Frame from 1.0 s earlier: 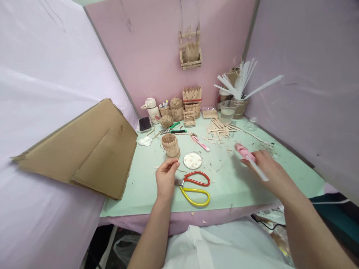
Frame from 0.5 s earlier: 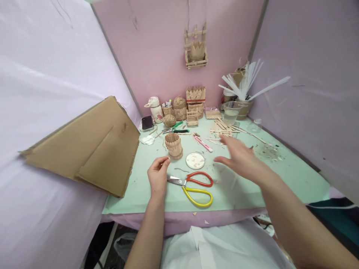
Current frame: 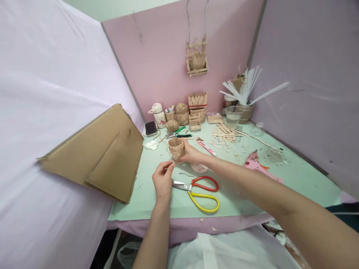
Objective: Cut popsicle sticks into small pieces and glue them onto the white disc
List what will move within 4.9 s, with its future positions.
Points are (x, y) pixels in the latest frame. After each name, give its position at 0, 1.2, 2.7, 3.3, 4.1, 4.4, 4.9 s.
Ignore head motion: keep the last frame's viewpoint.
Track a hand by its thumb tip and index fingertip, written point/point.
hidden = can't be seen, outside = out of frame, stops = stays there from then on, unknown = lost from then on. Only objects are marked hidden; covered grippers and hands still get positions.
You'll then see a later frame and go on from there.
round popsicle-stick cup: (177, 149) (189, 149) (186, 154) (185, 157) (173, 149) stops
tiny wooden piece: (172, 162) (184, 152) hidden hidden hidden hidden hidden
left hand: (173, 164)/(173, 163) (182, 153)/(185, 150) (186, 160)/(180, 147) (158, 153)/(165, 149) (148, 158)/(154, 157) (147, 159)/(152, 158) (146, 161)/(149, 161)
right hand: (176, 161)/(177, 140) (182, 158)/(189, 144) (184, 167)/(185, 147) (184, 166)/(181, 149) (176, 160)/(169, 147) (181, 159)/(171, 143) (173, 141)/(173, 133)

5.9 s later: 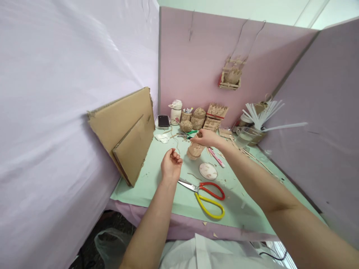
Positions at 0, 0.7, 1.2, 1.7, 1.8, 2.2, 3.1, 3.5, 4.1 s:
red and yellow scissors: (204, 194) (204, 194) (202, 194) (222, 187) (224, 184) (196, 181) (203, 179) stops
pink utility knife: (216, 157) (216, 157) (216, 157) (216, 157) (216, 157) (216, 157) (224, 150) stops
left hand: (174, 149)/(173, 150) (167, 147)/(168, 153) (159, 147)/(162, 153) (164, 146)/(167, 152) (165, 146)/(168, 152) (199, 137)/(203, 147) (210, 153)/(213, 156) (208, 154)/(212, 157) unknown
right hand: (191, 139)/(198, 138) (217, 144)/(218, 149) (215, 199)/(213, 195) (231, 190)/(235, 194) (234, 188)/(237, 192) (207, 184)/(205, 181) (230, 147)/(234, 150) (213, 143)/(210, 145) (208, 138)/(207, 140)

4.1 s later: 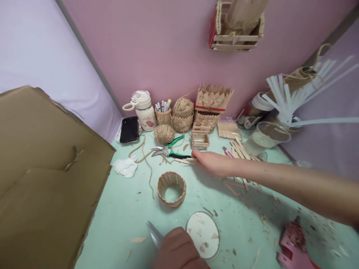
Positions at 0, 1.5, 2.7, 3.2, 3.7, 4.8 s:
small bunch of popsicle sticks: (186, 161) outside (216, 235) (214, 233) (212, 230) (207, 235)
right hand: (199, 162)/(198, 163) outside (222, 258)/(220, 245) (292, 186)/(292, 181) unknown

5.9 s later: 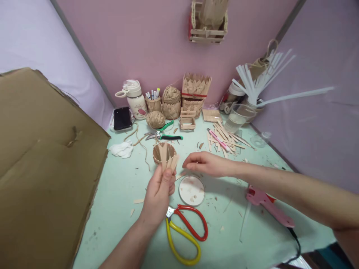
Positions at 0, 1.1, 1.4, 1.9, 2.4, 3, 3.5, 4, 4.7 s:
small bunch of popsicle sticks: (167, 159) (208, 162) (235, 149) (252, 105) (243, 115) (239, 119) (237, 120) (242, 115) (250, 106)
left hand: (172, 168)/(176, 175) (214, 173)/(216, 179) (237, 158)/(232, 171) (226, 146)/(223, 149) (221, 147)/(219, 152) (218, 146)/(216, 150) (219, 146)/(217, 150) (218, 146)/(216, 151) (233, 143)/(230, 143)
right hand: (186, 167)/(184, 169) (213, 165)/(211, 151) (236, 159)/(227, 142) (252, 101)/(254, 101) (245, 110)/(245, 110) (238, 112)/(237, 111) (237, 112)/(235, 110) unknown

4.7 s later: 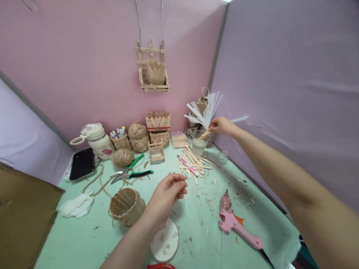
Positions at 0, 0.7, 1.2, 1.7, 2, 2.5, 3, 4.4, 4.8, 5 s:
small bunch of popsicle sticks: (206, 134) (203, 130) (207, 127) (207, 127) (207, 132) (208, 131) (205, 137) (203, 139) (205, 138) (205, 134)
right hand: (210, 130)/(210, 130) (210, 126)/(208, 126) (212, 124)/(208, 123) (209, 125)/(206, 125) (224, 130)/(226, 125) (254, 155)/(247, 151) (249, 160)/(242, 157) (247, 163)/(240, 161) stops

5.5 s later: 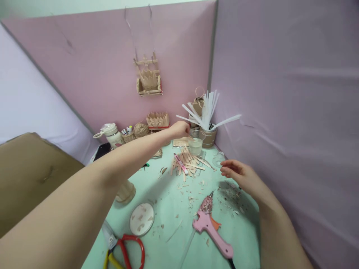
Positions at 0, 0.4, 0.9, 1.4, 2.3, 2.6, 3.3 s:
small bunch of popsicle sticks: (193, 134) (190, 135) (186, 119) (61, 199) (61, 215) (75, 212) (132, 218)
right hand: (222, 168)/(221, 165) (221, 170)/(221, 167) (221, 173)/(222, 168) (216, 194)/(216, 186) outside outside outside

